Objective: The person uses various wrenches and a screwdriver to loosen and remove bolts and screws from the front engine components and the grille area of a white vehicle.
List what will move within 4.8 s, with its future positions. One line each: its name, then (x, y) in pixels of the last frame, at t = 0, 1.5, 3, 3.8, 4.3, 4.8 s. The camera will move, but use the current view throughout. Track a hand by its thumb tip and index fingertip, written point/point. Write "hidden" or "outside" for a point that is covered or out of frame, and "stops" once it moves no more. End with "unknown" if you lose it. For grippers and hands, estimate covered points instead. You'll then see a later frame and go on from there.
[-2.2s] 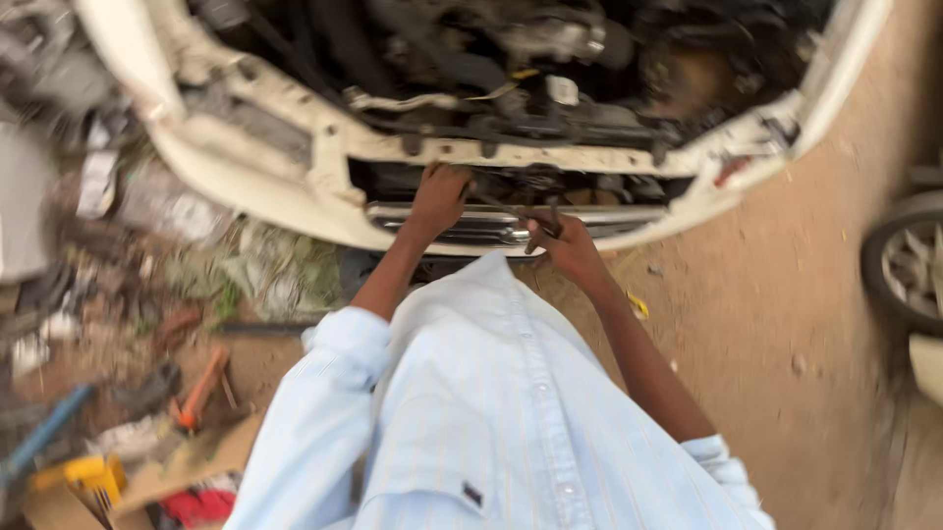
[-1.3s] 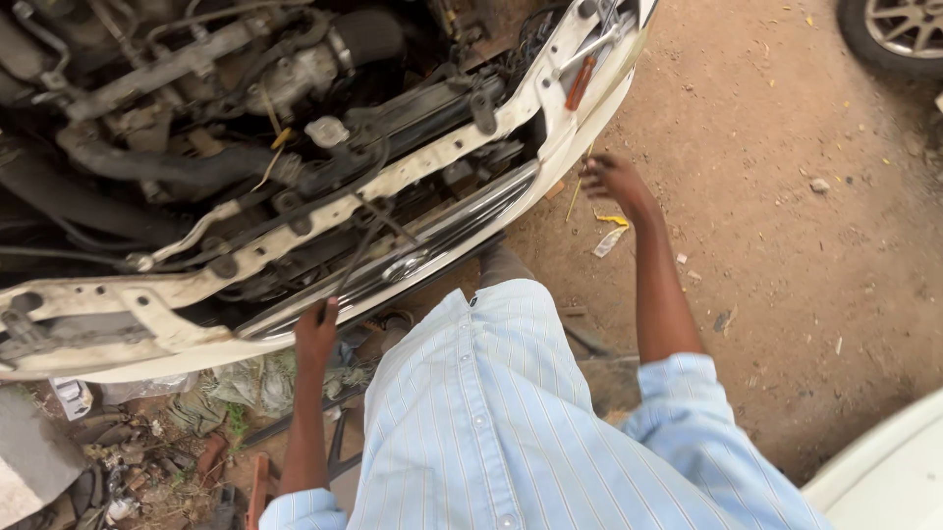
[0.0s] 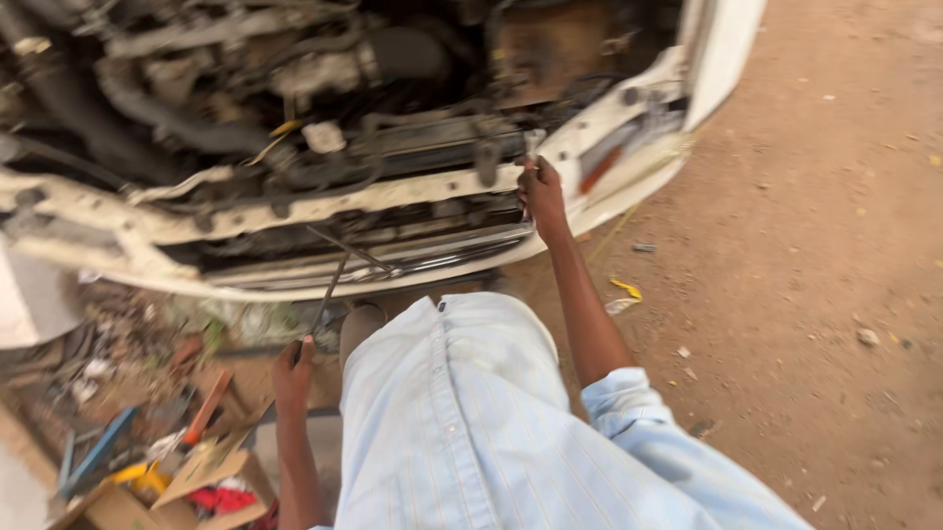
black T-handle socket wrench: (329, 296) (156, 379) (178, 352) (162, 399) (174, 415) (177, 414)
silver combination wrench: (530, 171) (233, 226) (323, 218) (167, 217) (150, 193) (185, 200)
left hand: (310, 339)/(310, 356) (147, 412)/(161, 424) (167, 387)/(179, 399) (157, 428)/(171, 435) (165, 447)/(179, 453) (173, 437)/(188, 444)
right hand: (522, 170)/(517, 171) (232, 224)/(227, 238) (327, 229)/(331, 221) (168, 221)/(166, 228) (153, 199)/(140, 196) (185, 205)/(186, 214)

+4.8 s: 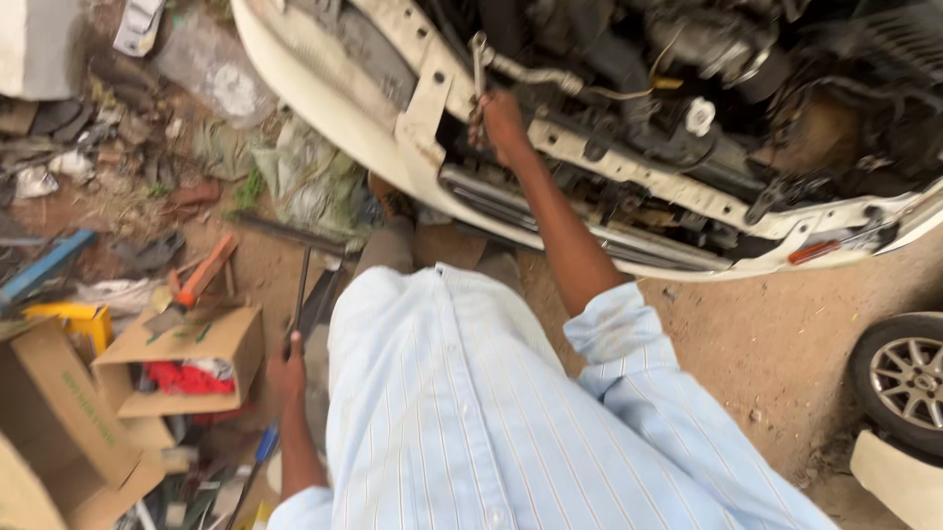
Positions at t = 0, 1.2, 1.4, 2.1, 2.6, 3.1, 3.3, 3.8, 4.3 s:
black T-handle socket wrench: (301, 294) (287, 273) (280, 275) (371, 198) (481, 203) (515, 237) (566, 269) (702, 367) (769, 349)
silver combination wrench: (480, 85) (456, 78) (474, 77) (552, 232) (648, 290) (685, 277) (716, 294) (783, 382) (834, 353)
left hand: (298, 321)/(294, 330) (279, 314)/(277, 320) (273, 313)/(269, 317) (341, 239)/(326, 237) (445, 214)/(422, 213) (490, 268)/(462, 272) (539, 295)/(513, 287) (658, 352)/(642, 334) (709, 319)/(710, 314)
right hand: (477, 90)/(467, 99) (446, 83)/(444, 84) (457, 81)/(455, 87) (551, 240)/(545, 234) (638, 289)/(639, 279) (676, 286)/(673, 280) (710, 297)/(699, 303) (758, 379)/(755, 379) (825, 354)/(823, 359)

